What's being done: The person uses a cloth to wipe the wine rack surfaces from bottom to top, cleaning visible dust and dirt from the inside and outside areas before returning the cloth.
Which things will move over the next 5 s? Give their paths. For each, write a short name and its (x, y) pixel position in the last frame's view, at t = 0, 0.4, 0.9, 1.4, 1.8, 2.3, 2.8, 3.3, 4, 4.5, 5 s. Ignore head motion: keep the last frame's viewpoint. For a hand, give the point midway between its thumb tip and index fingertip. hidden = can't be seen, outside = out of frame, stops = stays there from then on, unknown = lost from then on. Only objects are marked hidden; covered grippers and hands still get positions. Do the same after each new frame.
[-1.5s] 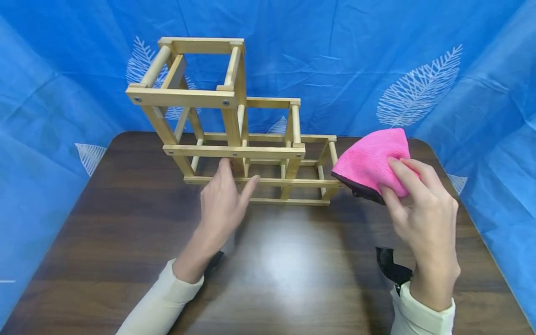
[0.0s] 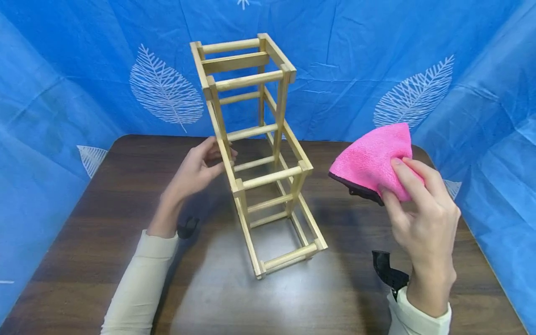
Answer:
wooden wine rack: (255, 151) (255, 151) (257, 151) (265, 152) stops
pink cloth with black trim: (375, 162) (364, 158) (330, 166) (331, 176) (338, 134) (319, 141) (323, 164) (325, 181) (314, 171) (338, 149) (316, 164)
left hand: (231, 155) (208, 147) (228, 159) (225, 156) (235, 165) stops
right hand: (390, 173) (375, 169) (339, 179) (345, 187) (352, 146) (327, 154) (331, 183) (331, 203) (328, 176) (352, 152) (325, 162)

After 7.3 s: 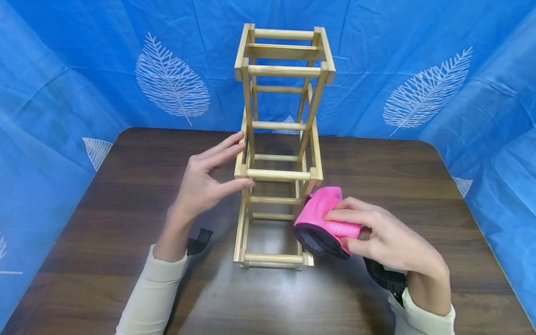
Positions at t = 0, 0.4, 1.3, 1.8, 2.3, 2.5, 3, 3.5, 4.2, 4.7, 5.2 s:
pink cloth with black trim: (325, 222) (313, 235) (318, 222) (316, 222) (337, 190) (326, 190) (322, 208) (322, 236) (321, 240) (298, 238) (246, 251)
right hand: (336, 234) (323, 253) (322, 218) (320, 217) (343, 187) (326, 192) (318, 209) (319, 243) (322, 255) (297, 253) (249, 266)

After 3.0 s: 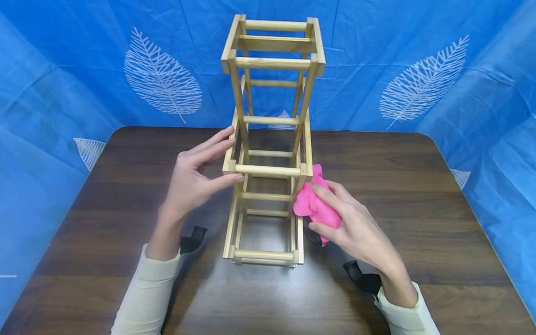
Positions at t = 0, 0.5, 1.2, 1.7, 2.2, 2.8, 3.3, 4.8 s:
pink cloth with black trim: (317, 205) (317, 233) (315, 237) (289, 236) (238, 250) (248, 255) (279, 257) (326, 138)
right hand: (312, 206) (314, 240) (315, 252) (288, 251) (241, 265) (267, 269) (295, 271) (329, 144)

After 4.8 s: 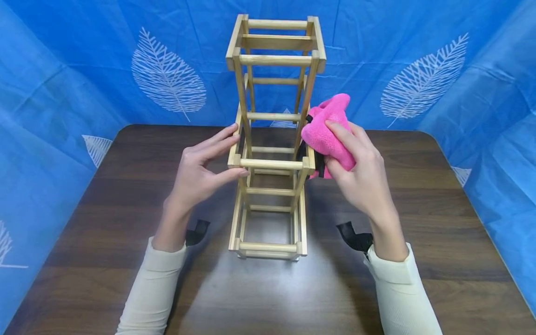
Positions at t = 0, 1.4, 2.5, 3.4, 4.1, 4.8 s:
pink cloth with black trim: (327, 133) (326, 163) (327, 184) (317, 197) (311, 195) (303, 199)
left hand: (243, 155) (242, 155) (242, 154) (243, 153) (236, 145) (231, 141)
right hand: (330, 139) (318, 183) (325, 201) (321, 209) (313, 204) (310, 210)

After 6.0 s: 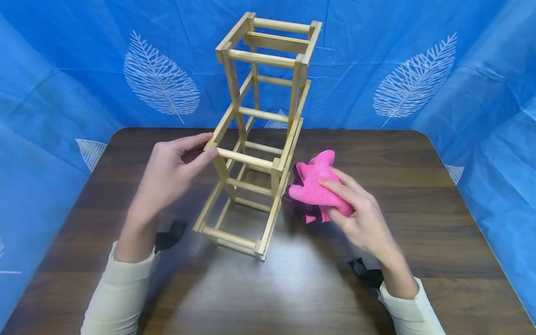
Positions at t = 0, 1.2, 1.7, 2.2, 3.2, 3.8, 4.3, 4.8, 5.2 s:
wooden wine rack: (259, 136) (263, 133) (269, 127) (270, 123) stops
pink cloth with black trim: (319, 186) (331, 183) (336, 182) (342, 180) (349, 176) (393, 154) (402, 139) (345, 109) (339, 107)
left hand: (216, 142) (238, 208) (220, 191) (188, 167) (179, 153) (179, 148) stops
right hand: (327, 196) (340, 191) (343, 189) (349, 187) (356, 182) (397, 161) (404, 149) (347, 118) (340, 113)

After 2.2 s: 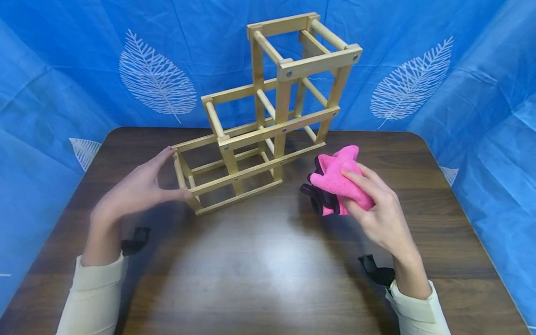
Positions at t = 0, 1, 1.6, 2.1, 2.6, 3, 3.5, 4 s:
pink cloth with black trim: (340, 181) (347, 177) (391, 157) (401, 143) (344, 112) (339, 109) (321, 106) (278, 111)
left hand: (186, 168) (176, 154) (175, 148) stops
right hand: (347, 189) (354, 184) (395, 164) (402, 152) (346, 120) (340, 115) (322, 115) (279, 123)

